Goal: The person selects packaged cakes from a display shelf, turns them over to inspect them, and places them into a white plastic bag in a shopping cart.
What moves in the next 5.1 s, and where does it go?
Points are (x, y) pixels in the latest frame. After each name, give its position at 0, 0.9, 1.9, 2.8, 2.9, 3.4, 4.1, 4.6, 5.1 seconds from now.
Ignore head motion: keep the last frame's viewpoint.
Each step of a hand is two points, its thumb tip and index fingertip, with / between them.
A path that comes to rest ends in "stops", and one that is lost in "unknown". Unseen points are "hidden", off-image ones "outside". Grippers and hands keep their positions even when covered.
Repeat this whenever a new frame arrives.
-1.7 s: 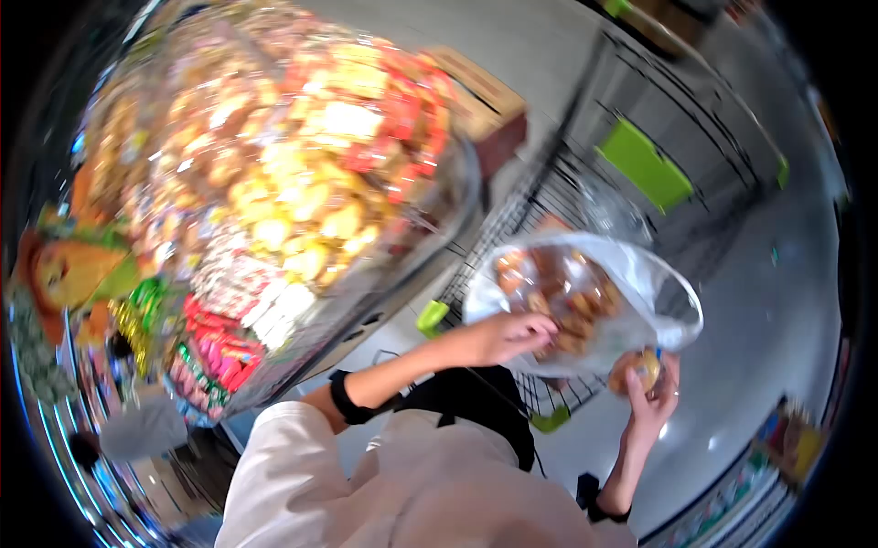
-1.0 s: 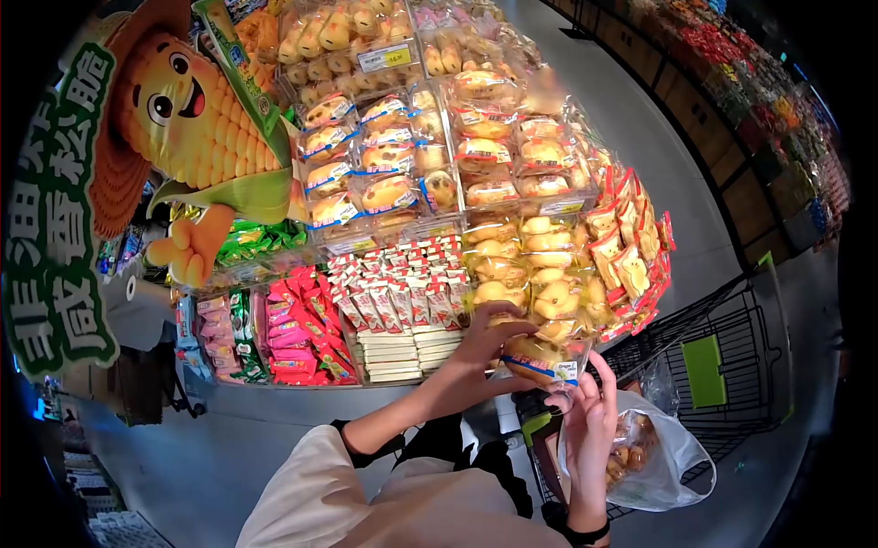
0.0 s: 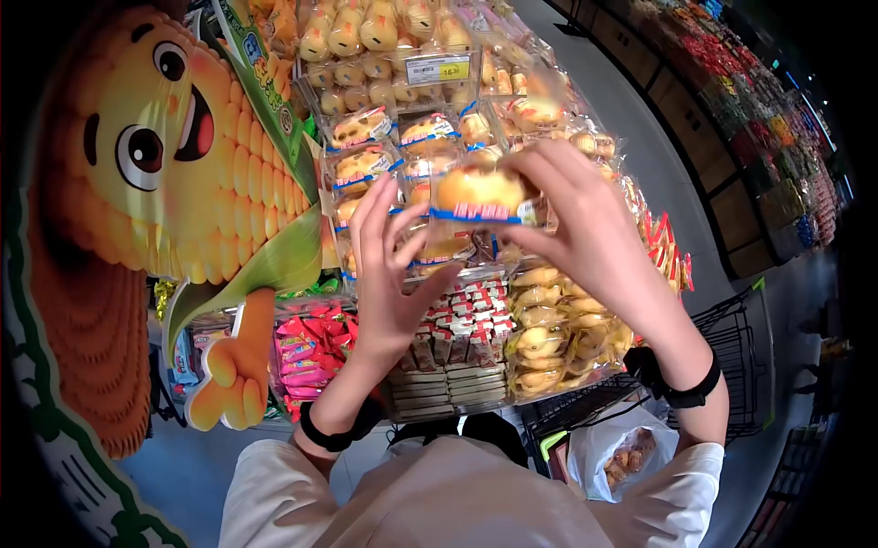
blue-label wrapped raisin cake: (483, 195) (416, 117) (413, 117) (425, 118) stops
left hand: (454, 263)/(417, 191) (403, 218)/(385, 182) (470, 245)/(447, 194) (558, 391)/(565, 355) (563, 400)/(570, 366) (628, 444)/(633, 430) (578, 455)/(584, 437) (622, 443)/(623, 429) (596, 375)/(598, 361)
right hand: (517, 229)/(516, 168) (440, 126)/(435, 94) (437, 115)/(427, 104) (561, 328)/(560, 313) (570, 355)/(569, 340) (658, 445)/(653, 441) (658, 484)/(655, 482) (635, 456)/(634, 451) (607, 398)/(602, 394)

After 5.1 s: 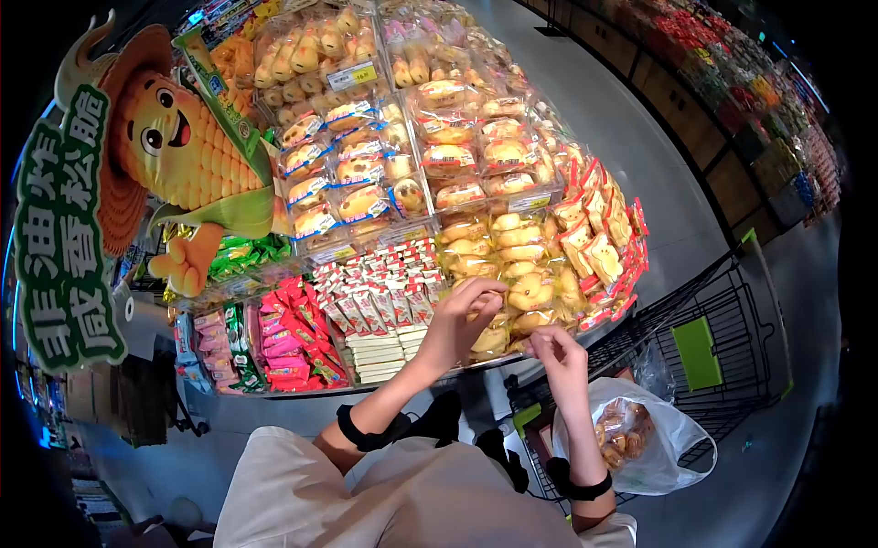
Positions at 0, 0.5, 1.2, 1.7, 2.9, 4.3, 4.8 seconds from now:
blue-label wrapped raisin cake: (391, 114) (391, 114) (382, 111) (386, 87) (345, 123) (352, 130) (359, 129)
left hand: (499, 301)/(502, 289) (403, 229)/(409, 217) (406, 178)/(383, 147) (401, 180)/(381, 143) (321, 138)/(301, 127) (337, 148)/(333, 116) (347, 146)/(348, 109)
right hand: (534, 337)/(531, 335) (396, 125)/(414, 123) (387, 116)/(387, 110) (389, 59)/(392, 52) (340, 113)/(350, 87) (338, 93)/(361, 106) (398, 60)/(413, 59)

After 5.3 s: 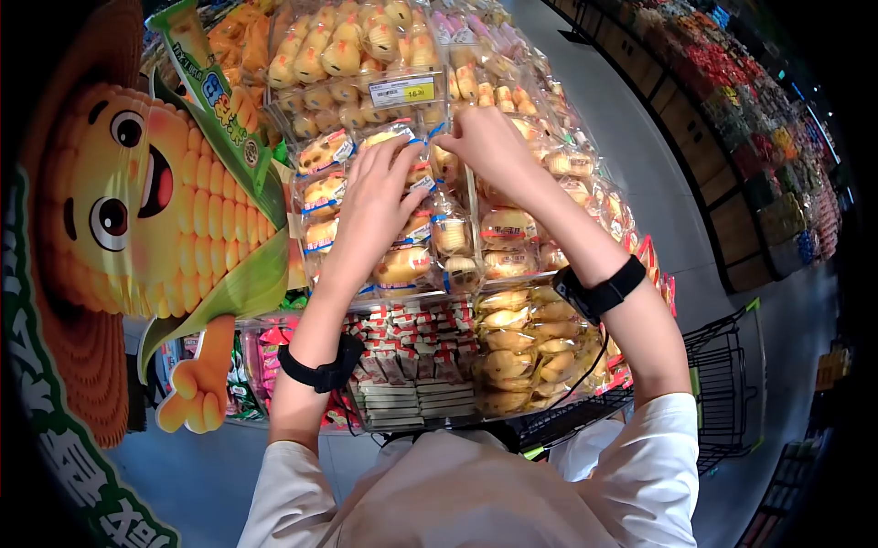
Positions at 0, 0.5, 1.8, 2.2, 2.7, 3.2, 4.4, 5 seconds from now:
blue-label wrapped raisin cake: (444, 156) (452, 77) (330, 254) (322, 237) stops
blue-label wrapped raisin cake: (451, 236) (451, 236) (451, 236) (451, 236) (451, 236) (445, 242) (427, 220) (393, 215)
left hand: (422, 192)/(422, 141) (399, 186)/(387, 136) (342, 247)/(316, 225) (320, 261)/(329, 260) (342, 268)/(340, 259) (427, 291)/(415, 268) (429, 274)/(387, 237) (365, 250)/(342, 211)
right hand: (447, 145)/(463, 138) (493, 65)/(504, 66) (330, 227)/(334, 195) (350, 248)/(337, 219) (490, 182)/(502, 153) (442, 238)/(465, 235) (432, 229)/(443, 192) (410, 234)/(400, 199)

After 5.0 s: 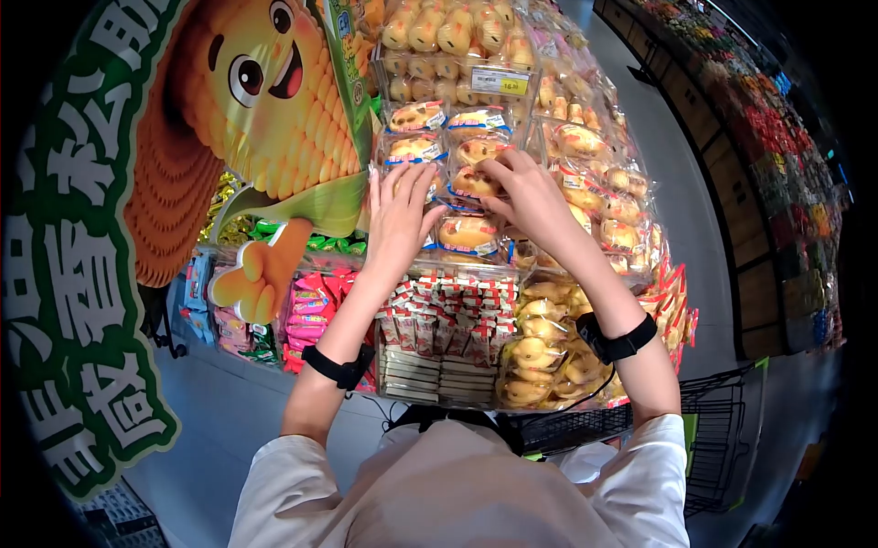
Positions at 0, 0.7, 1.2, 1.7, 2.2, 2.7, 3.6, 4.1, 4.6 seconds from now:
blue-label wrapped raisin cake: (476, 182) (472, 187) (492, 189) (499, 193) hidden hidden hidden hidden hidden
red-label wrapped cake: (576, 140) (576, 140) (576, 140) (576, 140) (576, 140) (589, 120) (523, 131) (525, 141) (525, 141)
red-label wrapped cake: (578, 187) (578, 187) (578, 187) (578, 187) (578, 187) (578, 187) (577, 185) (576, 184) (571, 148)
left hand: (441, 208)/(431, 166) (431, 210)/(435, 167) (494, 202)/(493, 155) (494, 202)/(497, 157) (531, 175)/(531, 141) (529, 173)/(520, 147) (525, 171)/(513, 145) (525, 172)/(513, 144) (525, 172)/(516, 134)
right hand: (489, 201)/(488, 168) (492, 194)/(477, 173) (511, 179)/(511, 161) (530, 250)/(542, 215) (615, 159)/(618, 139) (600, 142)/(601, 109) (529, 134)/(523, 123) (591, 200)/(593, 168) (592, 157)/(602, 131)

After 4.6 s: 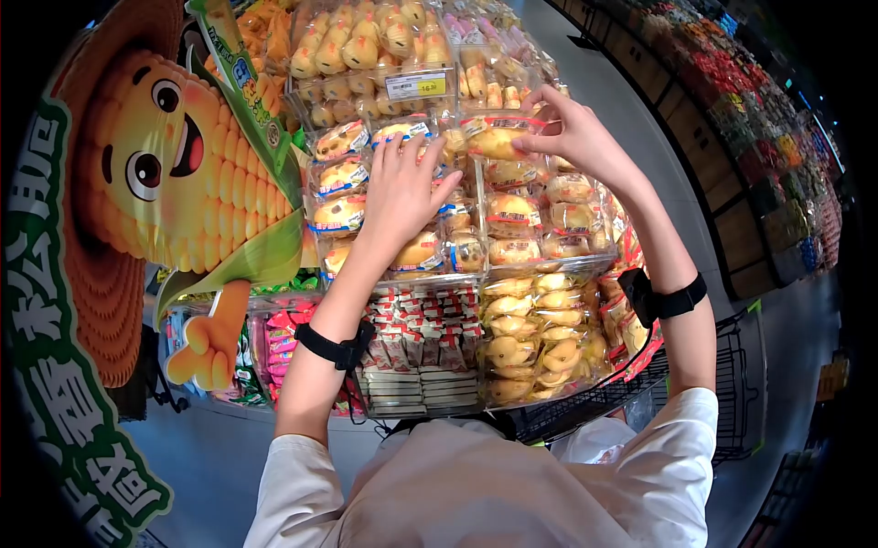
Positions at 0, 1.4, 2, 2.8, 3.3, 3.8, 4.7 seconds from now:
red-label wrapped cake: (498, 140) (511, 171) stops
left hand: (454, 175)/(437, 138) (445, 174)/(434, 141) (444, 172)/(435, 141) (423, 157)/(433, 139) (448, 173)/(453, 159) (446, 172)/(445, 158) (437, 192)/(444, 158)
right hand: (518, 146)/(527, 115) (530, 231)/(524, 193) (506, 220)/(496, 197) (492, 203)/(491, 178) (493, 207)/(494, 196) (468, 207)/(465, 194) (469, 228)/(476, 201)

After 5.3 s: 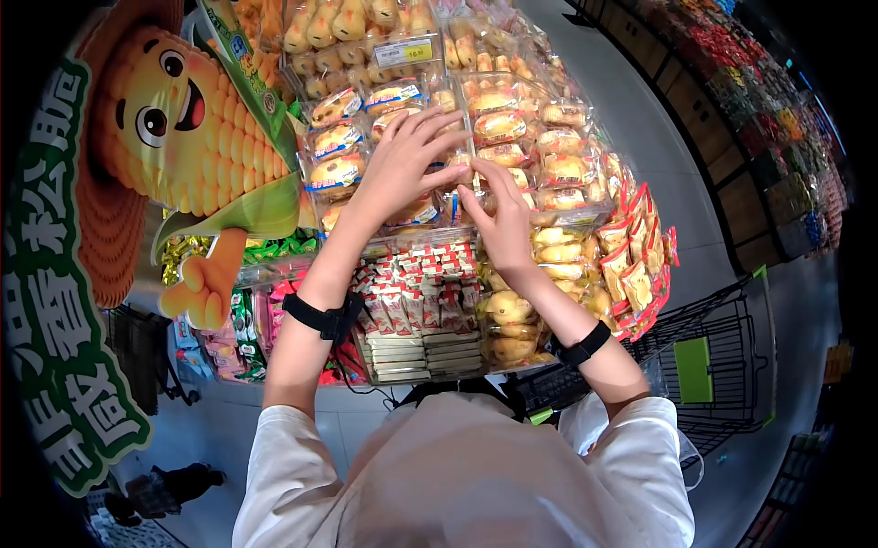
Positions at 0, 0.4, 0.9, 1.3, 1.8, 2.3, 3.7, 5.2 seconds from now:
left hand: (458, 166)/(463, 129) (415, 134)/(414, 110) (368, 193)/(360, 163) (401, 200)/(395, 166) (496, 216)/(501, 185) (550, 244)/(553, 217) (542, 185)/(533, 157) (540, 108)/(556, 113)
right hand: (463, 190)/(477, 163) (474, 179)/(484, 155) (441, 140)/(439, 109) (514, 128)/(512, 113) (614, 164)/(608, 163) (588, 170)/(604, 161) (586, 121)/(591, 101) (569, 119)/(573, 81)

